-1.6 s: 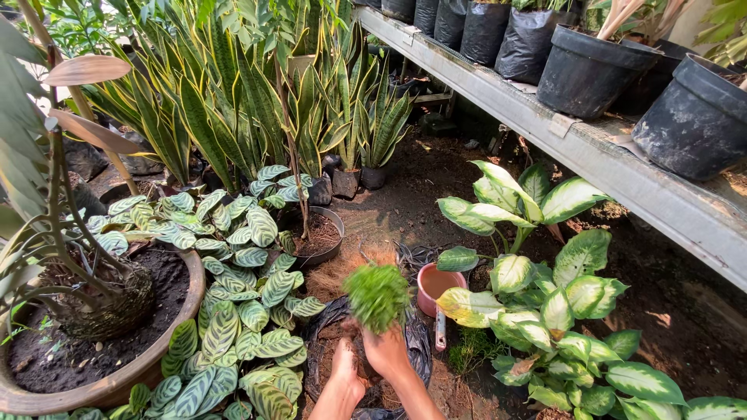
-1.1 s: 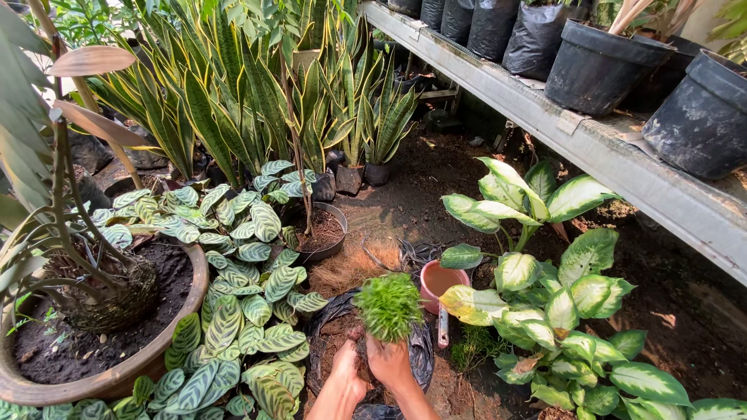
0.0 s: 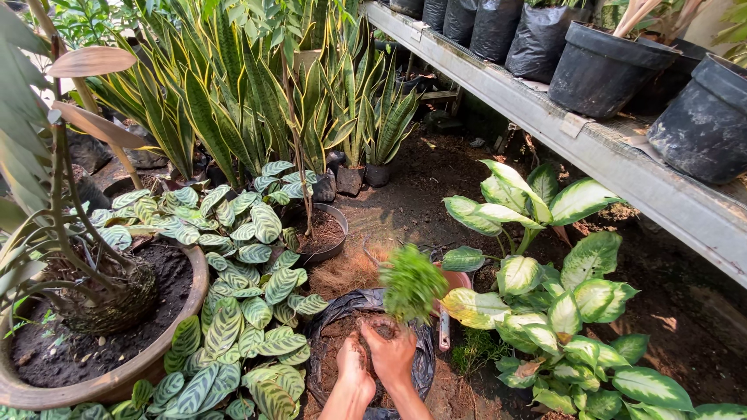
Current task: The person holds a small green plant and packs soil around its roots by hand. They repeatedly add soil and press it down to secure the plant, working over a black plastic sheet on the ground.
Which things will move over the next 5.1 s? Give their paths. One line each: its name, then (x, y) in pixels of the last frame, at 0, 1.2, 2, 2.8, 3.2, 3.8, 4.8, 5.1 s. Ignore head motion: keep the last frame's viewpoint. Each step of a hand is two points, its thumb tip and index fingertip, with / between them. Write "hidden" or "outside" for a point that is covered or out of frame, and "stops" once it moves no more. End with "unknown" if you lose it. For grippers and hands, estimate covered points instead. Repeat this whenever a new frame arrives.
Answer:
small green plant with soil root ball: (407, 292) (400, 306) (421, 326) (393, 283) (405, 319) (352, 314) (376, 319) (386, 326)
left hand: (356, 333)/(369, 331) (364, 342)/(375, 343) (362, 336)/(376, 333) (346, 342)/(357, 333) (373, 337)/(382, 336) (346, 337)/(365, 333) (363, 344)/(374, 341) (362, 351)/(374, 348)
right hand: (364, 326)/(369, 323) (369, 335)/(370, 338) (370, 335)/(378, 334) (362, 334)/(365, 324) (367, 340)/(377, 329) (354, 348)/(357, 330) (368, 341)/(367, 340) (369, 351)/(372, 342)

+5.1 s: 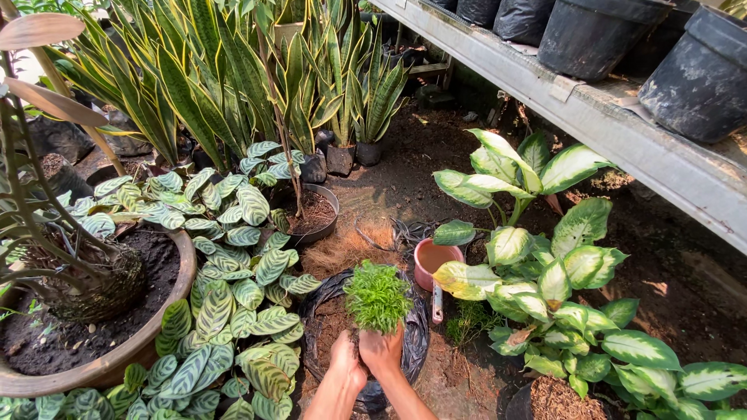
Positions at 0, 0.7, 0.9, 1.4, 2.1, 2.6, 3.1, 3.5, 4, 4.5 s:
small green plant with soil root ball: (377, 303) (368, 283) (374, 289) (413, 267) (377, 271) (395, 272) (422, 264) (399, 284) (388, 255) (342, 231)
left hand: (354, 329)/(366, 326) (356, 320)/(368, 321) (357, 319)/(368, 318) (346, 318)/(364, 312) (356, 314)/(372, 311) (352, 320)/(366, 315) (347, 314)/(361, 306) (351, 307)/(361, 304) (346, 292)/(369, 289) (328, 275)/(351, 274)
right hand: (360, 329)/(363, 320) (363, 311)/(363, 320) (366, 316)/(363, 315) (371, 293)/(361, 302) (355, 314)/(361, 319) (356, 311)/(358, 318) (368, 292)/(364, 301) (356, 306)/(349, 314) (349, 277)/(362, 271) (376, 297)/(377, 299)

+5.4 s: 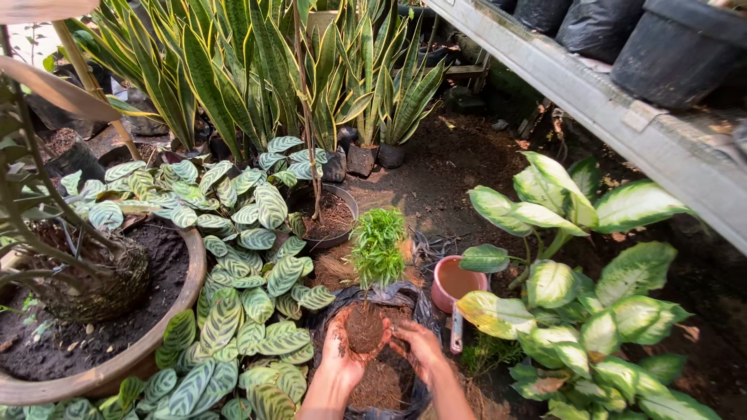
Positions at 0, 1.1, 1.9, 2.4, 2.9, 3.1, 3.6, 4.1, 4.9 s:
small green plant with soil root ball: (377, 257) (397, 268) (386, 274) (367, 277) (363, 277) (373, 281) (365, 270) (370, 280) (431, 306)
left hand: (351, 310)/(370, 310) (359, 335)/(376, 329) (351, 327)/(365, 317) (345, 325)/(358, 313) (359, 330)/(373, 322) (361, 333)/(376, 325) (350, 330)/(367, 322) (353, 334)/(372, 324) (369, 349)/(375, 342)
right hand: (402, 329)/(396, 324) (405, 344)/(405, 325) (400, 376)/(400, 333) (378, 392)/(385, 337) (392, 380)/(404, 344) (388, 383)/(407, 332) (380, 379)/(393, 338) (369, 376)/(394, 329) (386, 355)/(398, 348)

